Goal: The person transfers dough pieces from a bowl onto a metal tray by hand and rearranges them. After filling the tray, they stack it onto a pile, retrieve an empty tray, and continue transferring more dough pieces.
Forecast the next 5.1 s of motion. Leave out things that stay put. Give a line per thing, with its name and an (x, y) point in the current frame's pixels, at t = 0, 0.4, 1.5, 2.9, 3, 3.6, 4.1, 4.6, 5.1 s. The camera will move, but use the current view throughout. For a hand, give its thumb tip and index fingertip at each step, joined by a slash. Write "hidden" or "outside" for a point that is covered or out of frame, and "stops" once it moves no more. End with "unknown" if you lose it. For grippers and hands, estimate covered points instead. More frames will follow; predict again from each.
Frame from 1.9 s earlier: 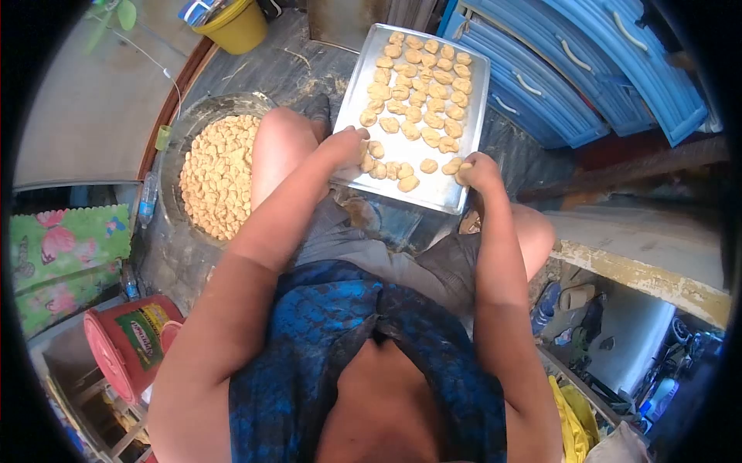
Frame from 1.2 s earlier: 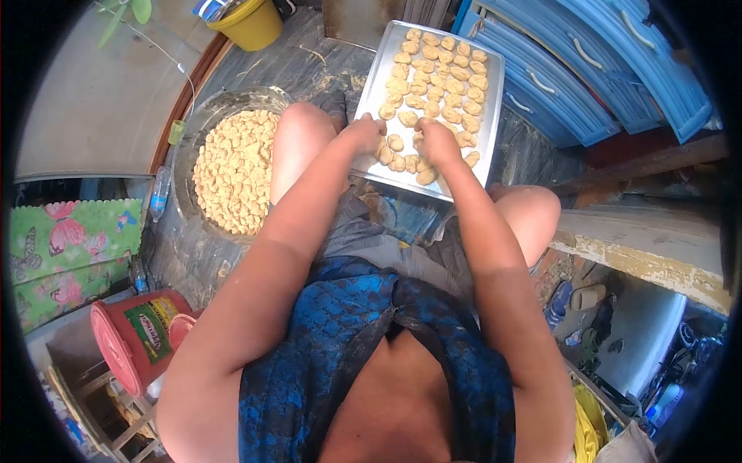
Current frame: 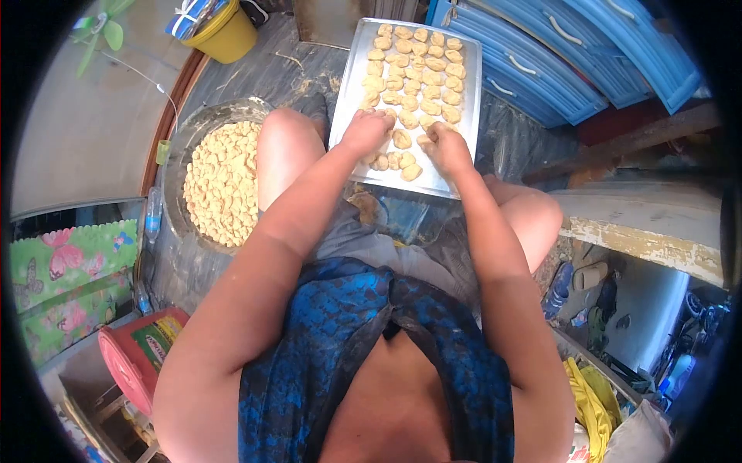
left hand: (385, 135)/(388, 128) (405, 146)/(407, 136) (380, 159)/(381, 146) (366, 180)/(362, 172) (373, 175)/(368, 167) (384, 155)/(384, 149) (384, 154)/(385, 149) (393, 150)/(393, 142) (409, 134)/(408, 126)
right hand: (426, 144)/(432, 134) (446, 150)/(456, 143) (406, 173)/(414, 151) (435, 157)/(442, 145) (417, 157)/(422, 144) (406, 158)/(406, 148) (446, 161)/(452, 144) (456, 107)/(463, 95) (438, 82)/(451, 70)

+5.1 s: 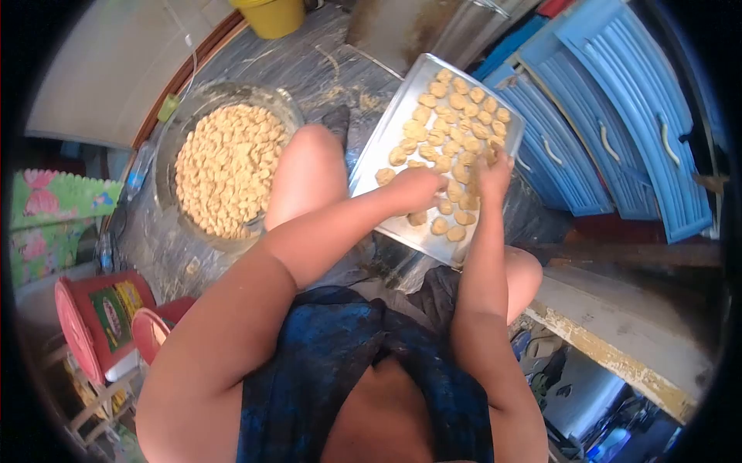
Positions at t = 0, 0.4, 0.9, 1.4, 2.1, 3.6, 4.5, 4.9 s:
left hand: (437, 201)/(439, 191) (416, 151)/(418, 138) (456, 89)/(461, 83) (470, 90)/(478, 84) (442, 83)/(440, 69) (460, 101)/(467, 91) (458, 90)/(461, 73) (453, 82)/(455, 69)
right hand: (479, 153)/(494, 145) (502, 161)/(513, 150) (497, 117)/(501, 105) (498, 115)/(504, 103) (501, 110)/(505, 101) (473, 117)/(475, 102) (490, 95)/(501, 84) (497, 109)/(501, 100)

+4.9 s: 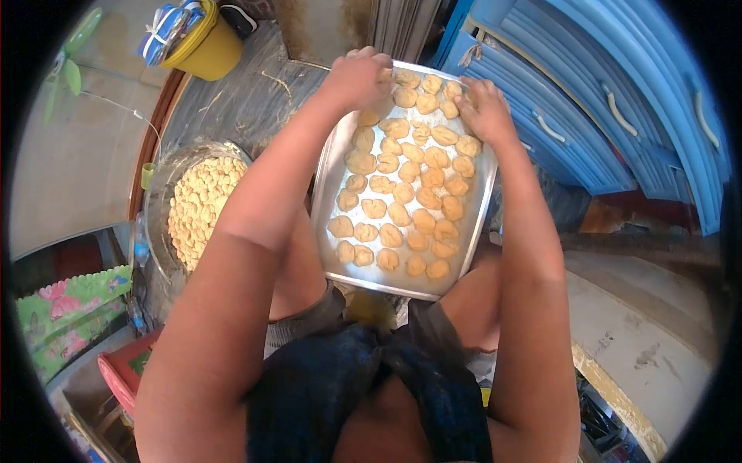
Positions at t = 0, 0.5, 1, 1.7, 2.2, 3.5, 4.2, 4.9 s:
left hand: (387, 86)/(388, 66) (394, 132)/(400, 119) (418, 132)/(422, 118) (370, 113)/(366, 95) (396, 140)/(397, 126) (385, 167)/(388, 151) (406, 156)/(404, 140) (367, 153)/(362, 137)
right hand: (460, 100)/(464, 85) (448, 135)/(448, 118) (464, 142)/(474, 128) (437, 148)/(446, 129) (433, 149)/(434, 135) (432, 182)/(434, 166) (466, 181)/(473, 163) (427, 188)/(432, 172)

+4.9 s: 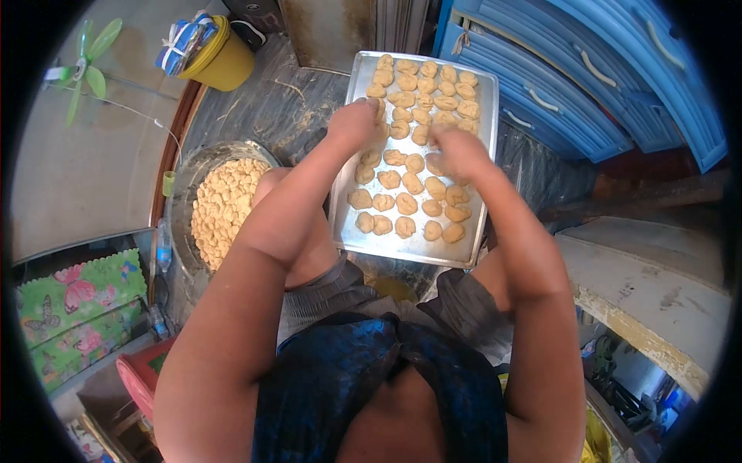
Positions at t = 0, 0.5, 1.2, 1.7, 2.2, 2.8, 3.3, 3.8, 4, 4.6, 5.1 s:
left hand: (378, 129)/(373, 117) (394, 153)/(392, 139) (373, 149)/(373, 137) (365, 163)/(365, 155) (388, 177)/(389, 162) (403, 161)/(398, 143) (375, 173)/(373, 154) (386, 187)/(385, 166) (381, 208)/(382, 192) (360, 197)/(358, 177) (383, 229)/(379, 210)
right hand: (434, 155)/(437, 141) (435, 159)/(438, 145) (464, 171)/(467, 155) (441, 192)/(441, 177) (454, 200)/(457, 186) (456, 181)/(455, 170) (442, 182)/(437, 169) (429, 204)/(427, 188) (430, 209)/(429, 193) (434, 193)/(432, 174) (456, 206)/(461, 194)

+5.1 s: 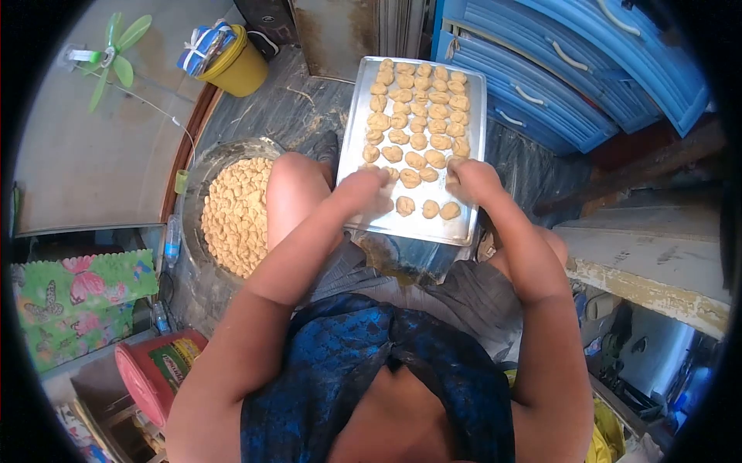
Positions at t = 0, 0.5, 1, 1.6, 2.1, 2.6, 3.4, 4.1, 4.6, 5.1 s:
dough piece: (405, 205) (405, 205) (405, 205) (405, 205) (416, 195) (415, 189) (415, 189) (415, 189) hidden hidden
left hand: (385, 204)/(382, 188) (380, 207)/(383, 194) (384, 201)/(389, 188) (381, 198)/(381, 182) (371, 191)/(373, 185) (400, 200)/(404, 189) (405, 185)/(406, 175) (373, 192)/(373, 179) (386, 184)/(391, 174) (385, 190)/(389, 182)
right hand: (451, 184)/(455, 174) (437, 184)/(436, 169) (439, 168)/(435, 153) (427, 188)/(426, 171) (424, 206)/(419, 191) (450, 202)/(451, 189) (437, 185)/(434, 177) (404, 209)/(409, 191) (422, 165)/(418, 152) (410, 173)/(409, 165)

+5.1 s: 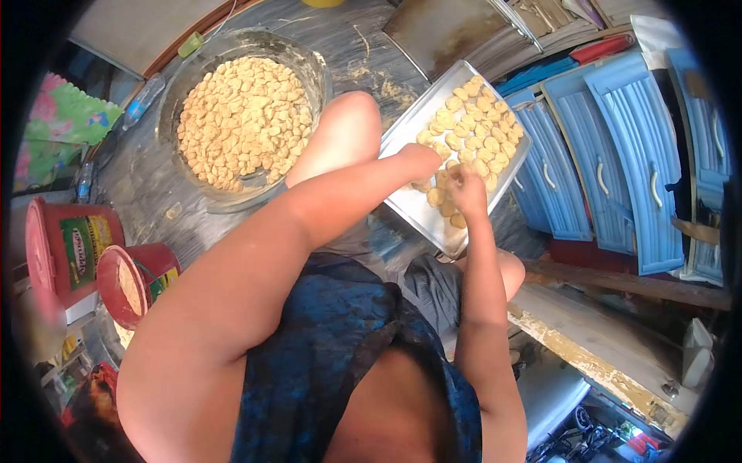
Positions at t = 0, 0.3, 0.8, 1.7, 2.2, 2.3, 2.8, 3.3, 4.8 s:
handful of dough pieces: hidden hidden hidden (247, 132) (368, 153) (391, 163) (395, 185) (402, 179) (417, 210)
dough piece: hidden hidden hidden hidden (420, 163) (428, 197) (421, 190) (412, 194) hidden
left hand: (421, 177)/(426, 172) (424, 111)/(431, 100) (265, 141)/(258, 122) (243, 110)/(249, 109) (380, 136)/(395, 120) (403, 148)/(419, 134) (406, 179)/(411, 178) (399, 189)/(396, 177) (435, 191)/(439, 197)
right hand: (452, 179)/(454, 171) (405, 132)/(428, 106) (266, 165)/(268, 154) (237, 111)/(255, 98) (422, 165)/(419, 152) (426, 187)/(426, 178) (405, 192)/(421, 180) (404, 197)/(416, 191) (425, 213)/(430, 202)

